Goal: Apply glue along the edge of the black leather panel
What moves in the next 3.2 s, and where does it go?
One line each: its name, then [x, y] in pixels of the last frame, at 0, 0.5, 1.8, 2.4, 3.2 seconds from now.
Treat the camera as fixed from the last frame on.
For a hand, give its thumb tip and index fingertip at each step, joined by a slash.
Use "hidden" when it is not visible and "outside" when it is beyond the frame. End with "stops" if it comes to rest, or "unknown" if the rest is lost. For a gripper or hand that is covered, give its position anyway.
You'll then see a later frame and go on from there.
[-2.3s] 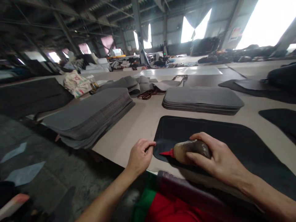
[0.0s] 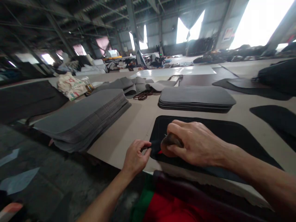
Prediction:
glue bottle with red nozzle: [170, 144] [181, 144] [209, 148] [206, 147] outside
right hand: [172, 144]/[175, 141] [182, 143]/[185, 140] [215, 147]/[216, 143] [209, 145]/[211, 142] outside

